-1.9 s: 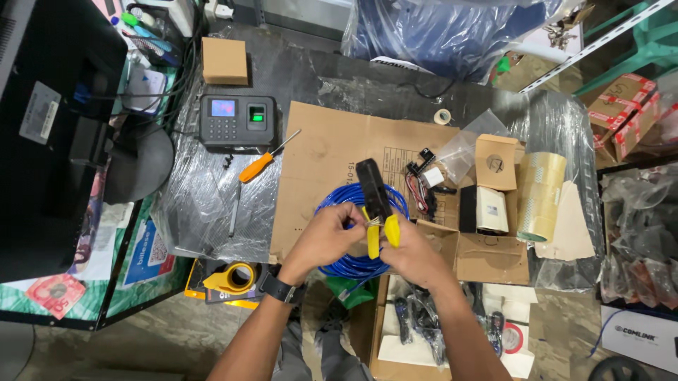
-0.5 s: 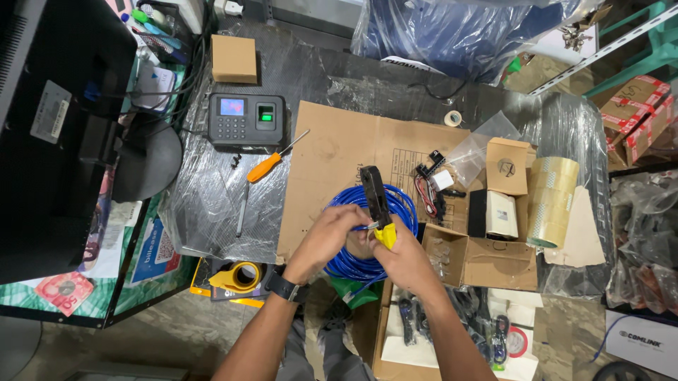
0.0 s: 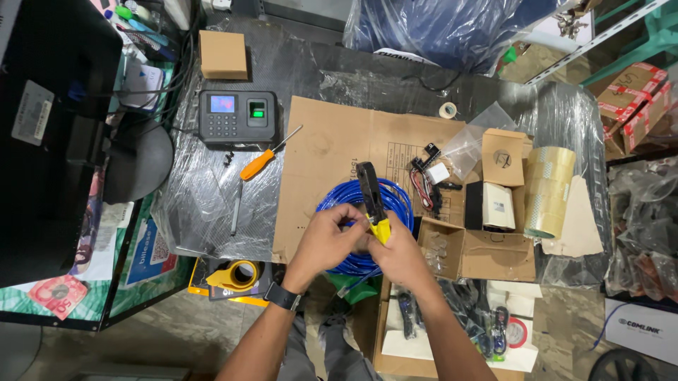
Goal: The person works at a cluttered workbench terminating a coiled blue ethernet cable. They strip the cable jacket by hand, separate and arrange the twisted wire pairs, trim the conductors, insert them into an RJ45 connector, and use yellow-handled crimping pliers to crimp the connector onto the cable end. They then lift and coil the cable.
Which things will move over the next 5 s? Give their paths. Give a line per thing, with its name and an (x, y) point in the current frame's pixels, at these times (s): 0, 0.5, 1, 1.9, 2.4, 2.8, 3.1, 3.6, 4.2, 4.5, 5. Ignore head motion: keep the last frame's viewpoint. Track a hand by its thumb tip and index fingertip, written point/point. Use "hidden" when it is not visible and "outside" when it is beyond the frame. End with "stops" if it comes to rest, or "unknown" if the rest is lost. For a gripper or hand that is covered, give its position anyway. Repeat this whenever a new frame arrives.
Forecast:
yellow-handled crimping pliers: (375, 206) (375, 207) (390, 176) (410, 168) stops
coiled blue ethernet cable: (363, 228) (363, 226) (364, 222) (401, 238) (393, 241) (381, 237) (371, 232) stops
clear RJ45 connector: hidden hidden hidden hidden (442, 262) (421, 233) (395, 226) stops
left hand: (365, 222)/(361, 224) (365, 222)/(362, 225) (376, 224)/(372, 225) (424, 243)/(417, 243) (407, 242)/(403, 244) (389, 234)/(386, 237) (384, 232)/(382, 232) stops
right hand: (370, 238)/(369, 222) (363, 235)/(370, 217) (384, 195)/(394, 163) (444, 272)/(443, 270) (448, 265)/(441, 257) (424, 238)/(421, 230) (403, 227)/(394, 219) (403, 222)/(397, 217) (402, 222)/(394, 216) stops

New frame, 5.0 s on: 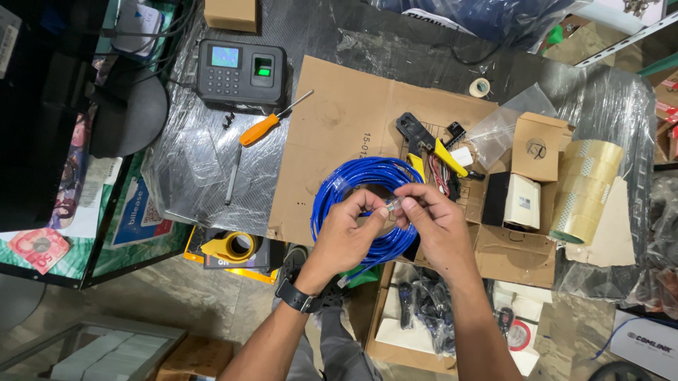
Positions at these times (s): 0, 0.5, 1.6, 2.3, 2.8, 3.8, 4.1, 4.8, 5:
clear RJ45 connector: (395, 205) (393, 206) (384, 212) (382, 214) (381, 213) (388, 211) (386, 210) stops
left hand: (384, 211)/(381, 211) (383, 210)/(379, 211) (376, 220)/(370, 199) (377, 222)/(368, 200) (374, 219)/(366, 196) (368, 220)/(350, 203) stops
right hand: (406, 202)/(398, 194) (405, 205)/(394, 196) (395, 209)/(385, 201) (394, 209)/(384, 203) (392, 209)/(382, 204) (400, 207)/(390, 202) (397, 205)/(386, 200) (394, 211)/(384, 202) (393, 215)/(384, 204)

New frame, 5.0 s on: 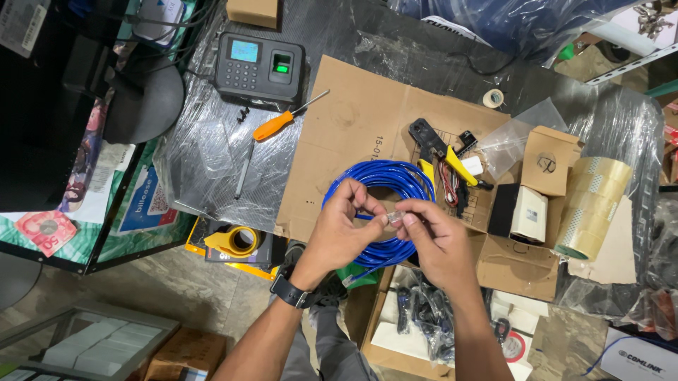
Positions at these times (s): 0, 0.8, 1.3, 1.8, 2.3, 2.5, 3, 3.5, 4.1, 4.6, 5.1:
coiled blue ethernet cable: (378, 214) (378, 213) (373, 208) (363, 200) (353, 192) (349, 189) (346, 183) (340, 179) (335, 178) (342, 178) (335, 171)
clear RJ45 connector: (396, 217) (393, 216) (387, 202) (373, 194) (355, 183) (346, 182) (337, 176) (326, 173) (315, 164) (279, 151) (254, 168)
left hand: (383, 219)/(363, 205) (381, 218)/(364, 194) (376, 207)/(367, 203) (361, 196)/(357, 198) (344, 187)/(342, 182) (333, 187)/(333, 181) (325, 185)/(328, 177) (318, 180)/(323, 164) (308, 172)/(317, 155) (276, 160)/(275, 145) (249, 167)/(252, 170)
right hand: (408, 219)/(399, 207) (405, 215)/(394, 207) (399, 202)/(389, 192) (384, 194)/(375, 183) (363, 183)/(356, 172) (354, 180)/(347, 170) (347, 178)/(347, 166) (337, 174)/(334, 167) (328, 173)/(337, 145) (286, 178)/(288, 170) (274, 179)/(269, 173)

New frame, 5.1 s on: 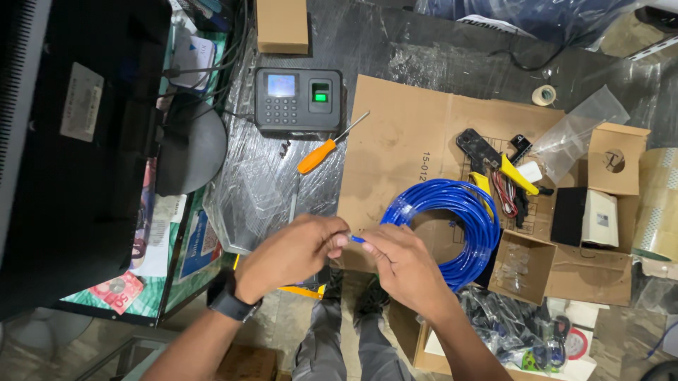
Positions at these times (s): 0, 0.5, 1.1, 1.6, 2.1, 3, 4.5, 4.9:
coiled blue ethernet cable: (439, 234) (439, 231) (448, 234) (454, 233) (452, 238) (451, 233) (466, 239) (465, 240)
clear RJ45 connector: (347, 237) (359, 240) (381, 244) (389, 233) (379, 247) hidden (446, 258) (412, 248)
left hand: (343, 238)/(344, 239) (343, 250)/(358, 240) (367, 254)/(379, 243) (382, 239)/(393, 230) (356, 254)/(369, 245) (394, 257)/(397, 250) (448, 262)/(458, 251) (409, 246)/(416, 237)
right hand: (368, 245)/(360, 237) (377, 247)/(372, 240) (397, 247)/(395, 247) (401, 236)/(392, 240) (393, 253)/(383, 251) (404, 247)/(396, 254) (445, 256)/(436, 248) (425, 254)/(420, 247)

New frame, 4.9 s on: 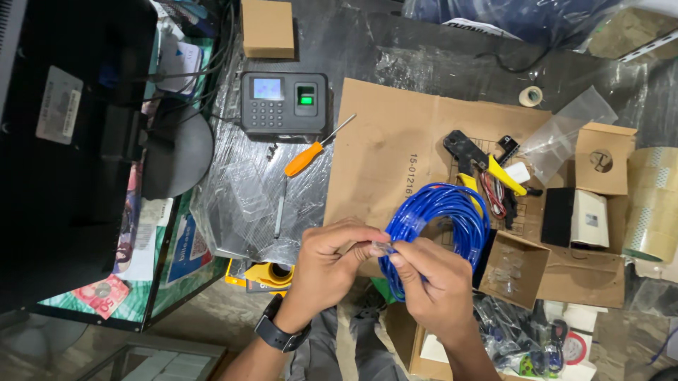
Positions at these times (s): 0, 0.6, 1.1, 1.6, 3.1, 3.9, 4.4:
coiled blue ethernet cable: (435, 239) (424, 240) (425, 241) (423, 247) (420, 246) (414, 246) (428, 246)
clear RJ45 connector: (381, 248) (366, 236) (352, 248) (367, 248) (360, 245) (355, 247) (426, 202)
left hand: (379, 246)/(386, 236) (368, 239)/(370, 229) (342, 257)/(347, 249) (349, 262)/(367, 244) (353, 245)/(353, 234) (349, 248)/(347, 238) (410, 239)/(419, 227)
right hand: (395, 254)/(391, 247) (379, 258)/(378, 244) (374, 256)/(373, 249) (383, 252)/(378, 251) (371, 251)/(372, 246) (368, 256)/(367, 249) (420, 237)/(426, 221)

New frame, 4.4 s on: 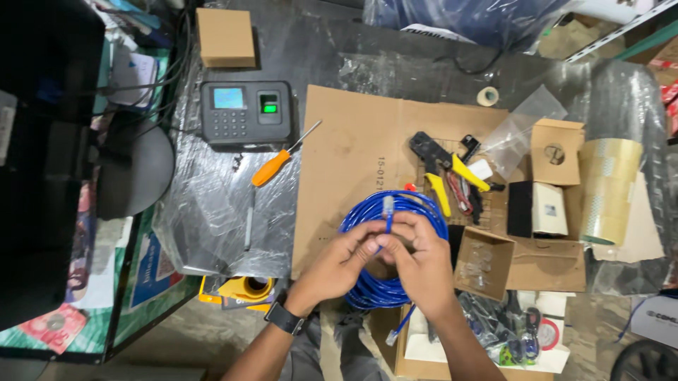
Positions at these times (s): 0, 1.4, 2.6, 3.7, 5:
yellow-handled crimping pliers: (442, 164) (472, 194) (455, 239) (446, 269) (381, 266)
coiled blue ethernet cable: (393, 248) (351, 240) (343, 256) (351, 265) (335, 258)
clear RJ45 connector: (389, 204) (376, 176) (398, 214) (409, 255) (347, 249)
left hand: (375, 242)/(384, 229) (377, 203)/(387, 175) (388, 226)/(401, 221) (386, 244)/(400, 239) (332, 227)/(333, 243)
right hand: (385, 239)/(390, 223) (503, 235)/(435, 186) (445, 278)/(466, 201) (452, 297)/(416, 273) (383, 301)/(342, 262)

